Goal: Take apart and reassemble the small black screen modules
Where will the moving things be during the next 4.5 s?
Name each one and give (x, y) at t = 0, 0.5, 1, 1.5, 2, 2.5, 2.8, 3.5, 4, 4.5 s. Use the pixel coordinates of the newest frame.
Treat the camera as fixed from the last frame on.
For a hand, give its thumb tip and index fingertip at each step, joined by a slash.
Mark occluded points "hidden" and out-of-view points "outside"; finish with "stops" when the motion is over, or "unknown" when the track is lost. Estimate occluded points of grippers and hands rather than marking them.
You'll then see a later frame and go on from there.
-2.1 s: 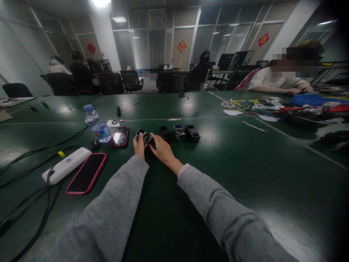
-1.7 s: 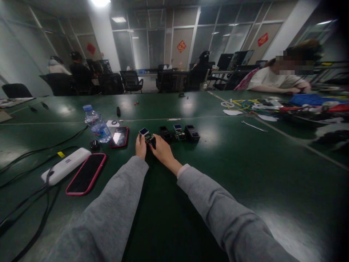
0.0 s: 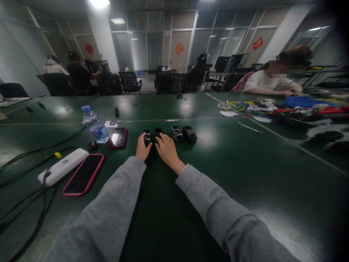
right hand: (157, 143)/(156, 137) (158, 144)/(157, 135) (158, 143)/(157, 133) (176, 142)/(176, 134) (174, 143)/(173, 137) (175, 143)/(173, 137) (175, 143)/(172, 137) (182, 140)/(176, 133) (194, 136)/(189, 131) (184, 139)/(181, 132)

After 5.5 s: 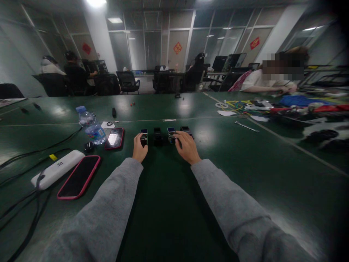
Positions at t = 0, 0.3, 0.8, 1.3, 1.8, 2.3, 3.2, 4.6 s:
left hand: (145, 146)/(143, 133) (143, 145)/(141, 134) (143, 146)/(142, 135) (143, 146)/(143, 135) (143, 144)/(142, 135) (137, 144)/(139, 134) (138, 146)/(140, 139) (137, 145)/(137, 139)
right hand: (177, 140)/(174, 136) (190, 135)/(187, 131) (191, 135)/(187, 132) (190, 136)/(187, 132) (188, 136)/(186, 132) (183, 141)/(186, 132) (185, 137)/(188, 131) (192, 132)/(190, 135)

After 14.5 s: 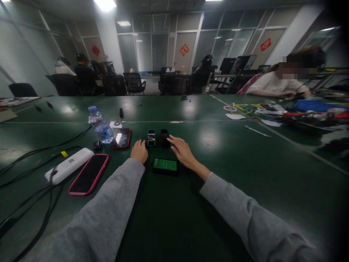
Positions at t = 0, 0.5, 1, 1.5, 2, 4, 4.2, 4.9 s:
green circuit board with small screen: (152, 138) (152, 138) (152, 138) (152, 138) (152, 138) (152, 138) (155, 138) (160, 137)
black plastic module case: (165, 138) (171, 140) (173, 139) (175, 139) (177, 138) hidden hidden hidden
left hand: (144, 148)/(145, 141) (144, 148)/(145, 141) (144, 148)/(144, 141) (144, 148)/(144, 141) (144, 148)/(144, 141) (144, 148)/(147, 140) (144, 149)/(151, 140) (146, 149)/(152, 141)
right hand: (173, 147)/(168, 140) (170, 149)/(174, 143) (179, 141)/(182, 142) (175, 143)/(180, 139) (183, 138)/(185, 139) (235, 152)/(235, 138) (192, 148)/(190, 138) (165, 144)/(164, 137)

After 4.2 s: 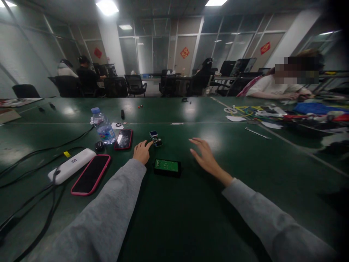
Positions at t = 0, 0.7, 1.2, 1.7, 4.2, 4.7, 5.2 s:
green circuit board with small screen: (156, 139) (161, 139) (163, 140) (167, 139) hidden hidden (292, 159)
right hand: (193, 149)/(191, 139) (166, 145)/(165, 139) (171, 142)/(168, 140) (177, 139)/(174, 139) unknown

